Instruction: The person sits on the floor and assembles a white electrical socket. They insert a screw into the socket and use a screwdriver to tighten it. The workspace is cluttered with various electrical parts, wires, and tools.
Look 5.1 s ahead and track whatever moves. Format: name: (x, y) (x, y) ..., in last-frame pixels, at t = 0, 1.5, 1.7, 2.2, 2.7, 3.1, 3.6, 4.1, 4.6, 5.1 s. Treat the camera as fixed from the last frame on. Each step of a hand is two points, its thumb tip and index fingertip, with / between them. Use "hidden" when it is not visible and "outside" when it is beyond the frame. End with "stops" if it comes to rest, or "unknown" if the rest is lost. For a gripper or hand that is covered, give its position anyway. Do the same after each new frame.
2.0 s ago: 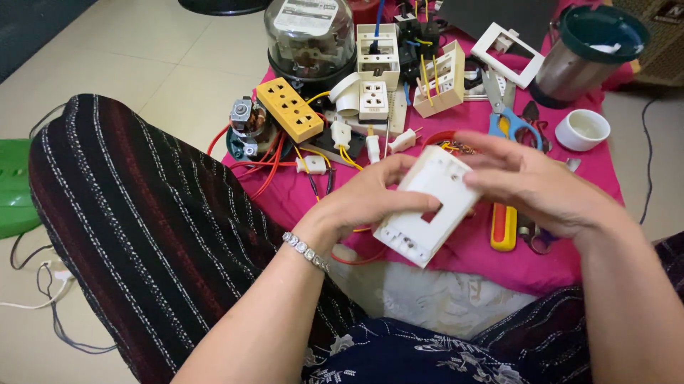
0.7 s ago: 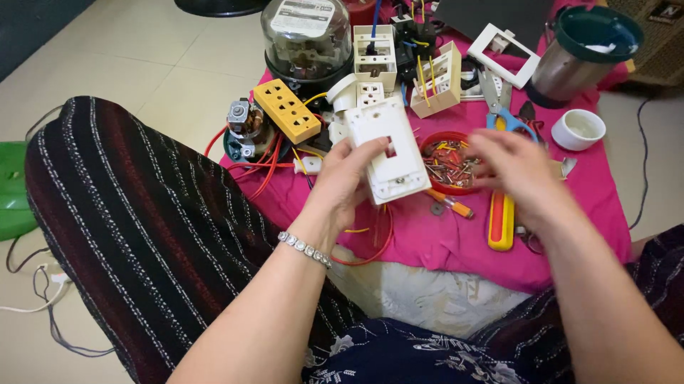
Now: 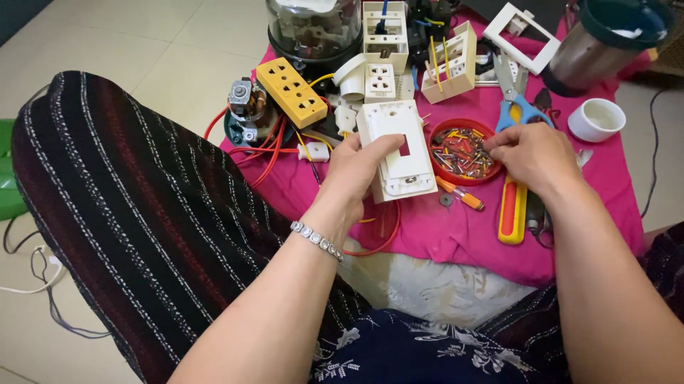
white socket box with faceplate: (397, 150) (395, 154) (393, 156) (393, 153) (394, 153) (395, 151) (397, 151) (404, 145) (405, 144) (413, 140)
left hand: (394, 143)/(389, 138) (391, 146)/(386, 141) (402, 140)/(379, 143) (402, 141)/(381, 142) (404, 140)/(385, 143) (404, 140)/(383, 142) (404, 138)/(384, 140) (408, 133)/(387, 133) (409, 133)/(390, 130) (417, 144)/(398, 115)
right hand: (499, 154)/(489, 151) (509, 164)/(475, 168) (472, 167)/(452, 161) (476, 162)/(451, 155) (480, 142)/(459, 140) (453, 143)/(444, 139) (451, 146)/(449, 144) (451, 154)/(454, 152) (461, 164)/(457, 153) (468, 122)/(463, 106)

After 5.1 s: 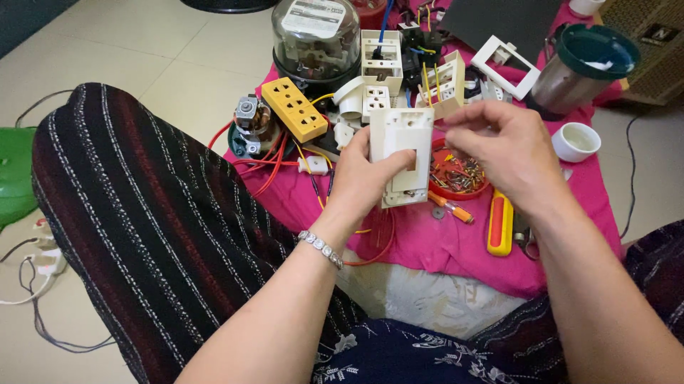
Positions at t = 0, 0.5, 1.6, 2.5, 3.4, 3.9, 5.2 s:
white socket box with faceplate: (403, 156) (400, 151) (397, 132) (404, 136) stops
small metal screw: (439, 125) (420, 129) (416, 127) (422, 137) (425, 140) (422, 134) (422, 132)
left hand: (406, 159)/(388, 133) (405, 162)/(375, 123) (408, 156)/(378, 115) stops
right hand: (453, 140)/(449, 126) (433, 136)/(434, 129) (427, 126)/(418, 149) (434, 147)/(427, 146) (432, 157)/(433, 157) (430, 146)/(425, 162) (430, 140)/(425, 153)

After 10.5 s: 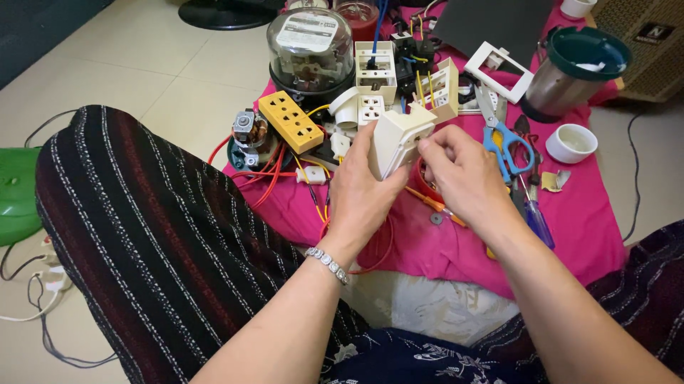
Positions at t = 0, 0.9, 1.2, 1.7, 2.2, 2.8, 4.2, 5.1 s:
small metal screw: (417, 140) (416, 140) (420, 139) (419, 139) (419, 140) (419, 142) (419, 141) (399, 125)

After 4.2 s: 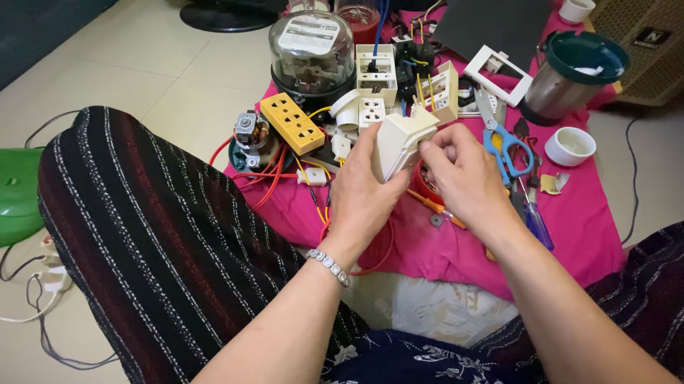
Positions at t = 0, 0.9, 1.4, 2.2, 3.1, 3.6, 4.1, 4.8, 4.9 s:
white socket box with faceplate: (403, 144) (406, 145) (375, 142) (327, 124) (341, 138) (351, 142) (354, 134) stops
small metal screw: (419, 143) (399, 127) (388, 119) (337, 100) (341, 110) (361, 123) (370, 126) stops
long screwdriver with clear red handle: hidden hidden (383, 211) (383, 211) (426, 212) (464, 191) (459, 185) (462, 180) (466, 179)
left hand: (407, 173)/(382, 126) (410, 169)/(387, 126) (387, 155)/(359, 124) (343, 134)/(308, 105) (355, 141)/(310, 110) (358, 155)/(335, 117) (361, 155)/(335, 114) (366, 155)/(338, 107) (363, 154)/(331, 108)
right hand: (427, 150)/(428, 157) (432, 147)/(424, 169) (510, 165)/(509, 176) (479, 204)/(481, 204) (424, 225)/(410, 211) (480, 228)/(477, 204) (482, 217)/(478, 202) (487, 217)/(483, 199) (491, 212)/(489, 197)

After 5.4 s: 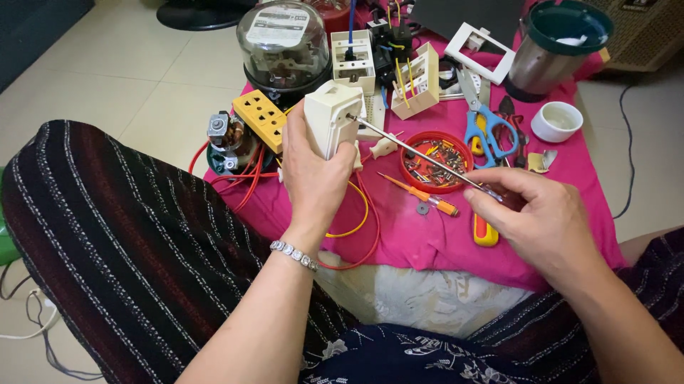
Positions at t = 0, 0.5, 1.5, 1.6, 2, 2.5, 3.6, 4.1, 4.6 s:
white socket box with faceplate: (332, 121) (357, 126) (369, 150) (371, 152) (374, 152) (376, 153) (376, 153) (379, 152) (383, 149)
small metal screw: (351, 116) (374, 124) (378, 136) (381, 139) (384, 139) (386, 140) (386, 140) (389, 143) (394, 144)
long screwdriver with clear red handle: (437, 165) (454, 171) (464, 162) (462, 181) (466, 204) (455, 205) (451, 210) (459, 218) (464, 222)
left hand: (344, 148)/(311, 101) (365, 153)/(333, 104) (374, 165)/(354, 129) (375, 168)/(358, 130) (377, 167)/(359, 128) (377, 168)/(359, 129) (377, 168)/(360, 127) stops
right hand: (473, 199)/(471, 183) (498, 190)/(476, 186) (508, 202)/(499, 179) (499, 218)/(491, 194) (501, 242)/(495, 215) (499, 250)/(491, 223) (504, 244)/(485, 224) (495, 266)/(505, 255) (509, 271)/(527, 259)

